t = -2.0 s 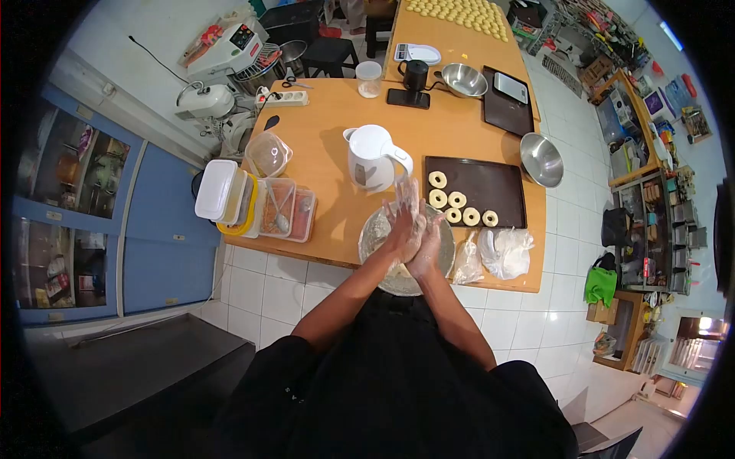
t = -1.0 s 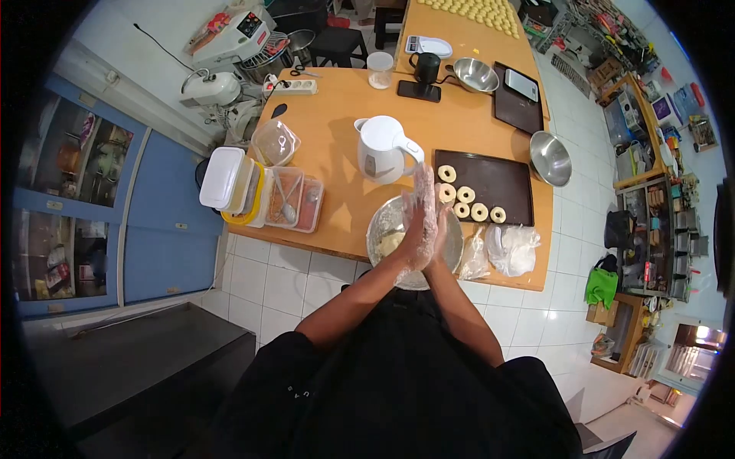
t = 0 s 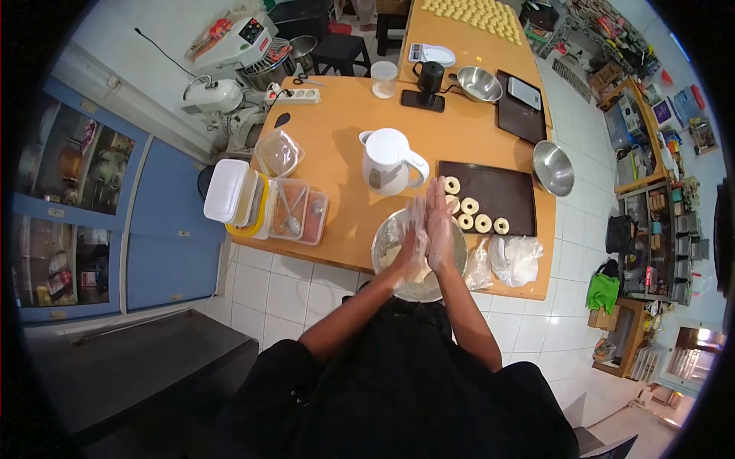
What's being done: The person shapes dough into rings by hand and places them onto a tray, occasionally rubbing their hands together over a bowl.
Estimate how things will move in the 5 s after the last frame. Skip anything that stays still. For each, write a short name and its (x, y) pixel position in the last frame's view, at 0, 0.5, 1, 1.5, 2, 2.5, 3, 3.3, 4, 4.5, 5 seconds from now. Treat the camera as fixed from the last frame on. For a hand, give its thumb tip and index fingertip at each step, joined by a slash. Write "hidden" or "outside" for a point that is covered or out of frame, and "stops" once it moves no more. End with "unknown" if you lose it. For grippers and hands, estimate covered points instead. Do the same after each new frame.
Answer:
left hand: (426, 228)/(419, 199) (391, 211)/(392, 193) (428, 223)/(415, 194) (429, 234)/(417, 206) (447, 229)/(425, 201) (436, 216)/(420, 189) (437, 204)/(421, 169) (450, 212)/(439, 176) (438, 192)/(419, 162) (426, 195)/(430, 176) (426, 204)/(414, 177)
right hand: (456, 202)/(437, 178) (424, 225)/(411, 199) (453, 229)/(431, 200) (448, 231)/(426, 209) (458, 233)/(429, 208) (445, 234)/(422, 214) (434, 232)/(413, 216) (465, 224)/(440, 199) (452, 212)/(427, 196) (451, 219)/(432, 199) (447, 225)/(431, 203)

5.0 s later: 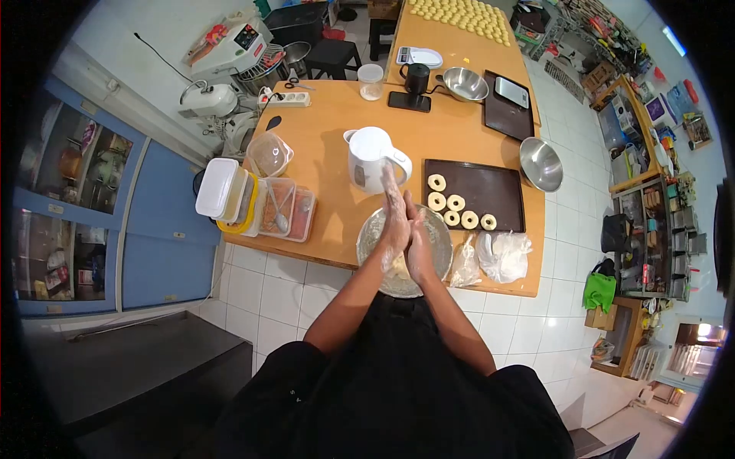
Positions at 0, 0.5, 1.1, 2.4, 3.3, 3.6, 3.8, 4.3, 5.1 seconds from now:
left hand: (400, 193)/(391, 168) (398, 192)/(391, 161) (414, 203)/(398, 174) (419, 217)/(406, 190) (382, 190)/(387, 174) (409, 204)/(401, 176) (416, 208)/(402, 182) stops
right hand: (422, 213)/(409, 194) (414, 213)/(388, 204) (438, 211)/(415, 194) (446, 209)/(418, 188) (425, 219)/(397, 200) (432, 212)/(403, 199) (446, 207)/(411, 185) (435, 202)/(408, 187) unknown

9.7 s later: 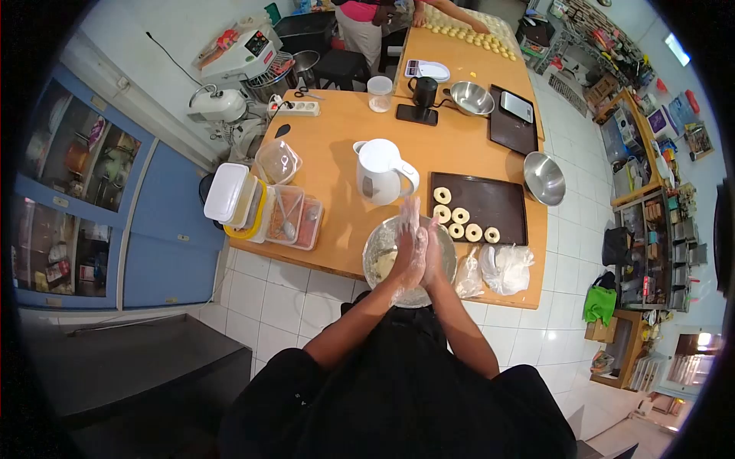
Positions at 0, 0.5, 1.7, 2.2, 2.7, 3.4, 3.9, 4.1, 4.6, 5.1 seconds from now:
right hand: (437, 219)/(411, 210) (428, 230)/(401, 220) (443, 224)/(410, 212) (430, 230)/(403, 223) (425, 235)/(401, 226) (436, 243)/(412, 241) (440, 244)/(421, 236) (435, 243)/(413, 238) (449, 231)/(440, 226) (442, 240)/(433, 249)

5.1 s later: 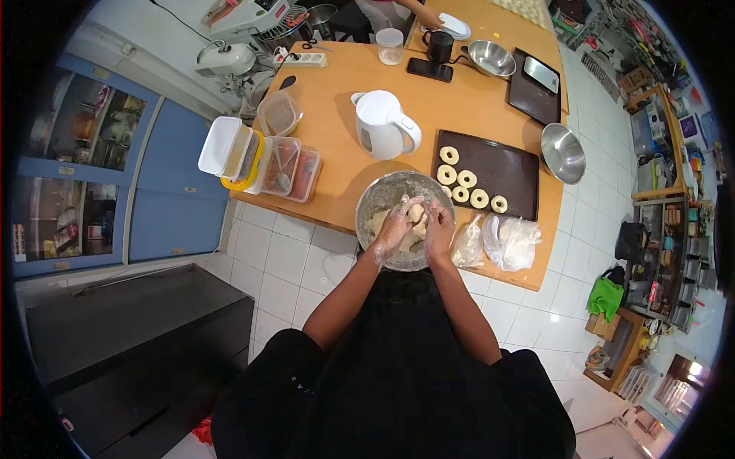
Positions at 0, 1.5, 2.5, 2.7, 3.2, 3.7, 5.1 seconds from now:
small piece of dough: (416, 212) hidden hidden (419, 230) (394, 224) (395, 222) (368, 235)
left hand: (404, 196)/(423, 200) (420, 199)/(413, 180) (419, 216)/(413, 198) (422, 229)/(424, 220) (401, 225)/(401, 214) (392, 219)/(394, 211) (361, 234)/(363, 231)
right hand: (437, 203)/(427, 211) (429, 202)/(412, 192) (426, 204)/(408, 198) (438, 202)/(428, 193) (409, 213)/(397, 211) (400, 222)/(398, 218) (371, 231)/(370, 232)

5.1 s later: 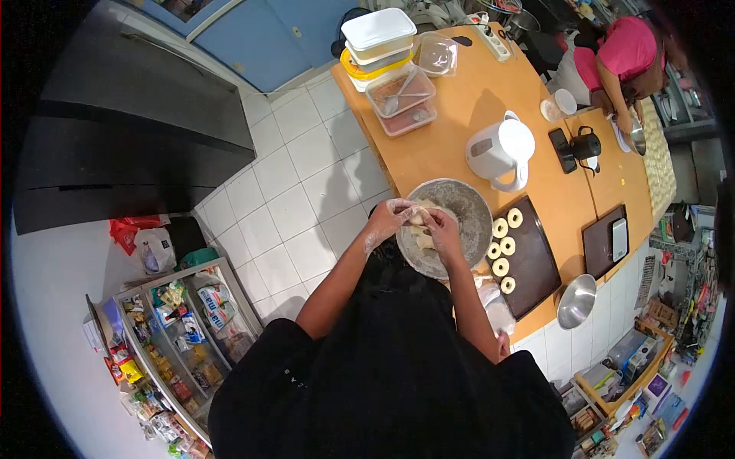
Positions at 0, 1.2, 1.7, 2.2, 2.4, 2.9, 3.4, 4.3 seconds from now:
small piece of dough: (418, 215) (424, 217) (428, 216) (429, 216) (430, 215) (430, 217) (431, 216) (436, 217)
left hand: (415, 209)/(416, 208) (430, 222)/(430, 213) (429, 211)/(430, 208) (429, 210)/(429, 207) (431, 212)/(430, 208) (435, 223)/(432, 213) (434, 221)/(432, 210) (437, 218)/(439, 211)
right hand: (424, 214)/(421, 213) (430, 219)/(429, 215) (436, 213)/(433, 211) (439, 214)/(435, 212) (439, 213)/(436, 212) (433, 217)/(431, 211) (435, 218)/(432, 215) (443, 215)/(437, 219)

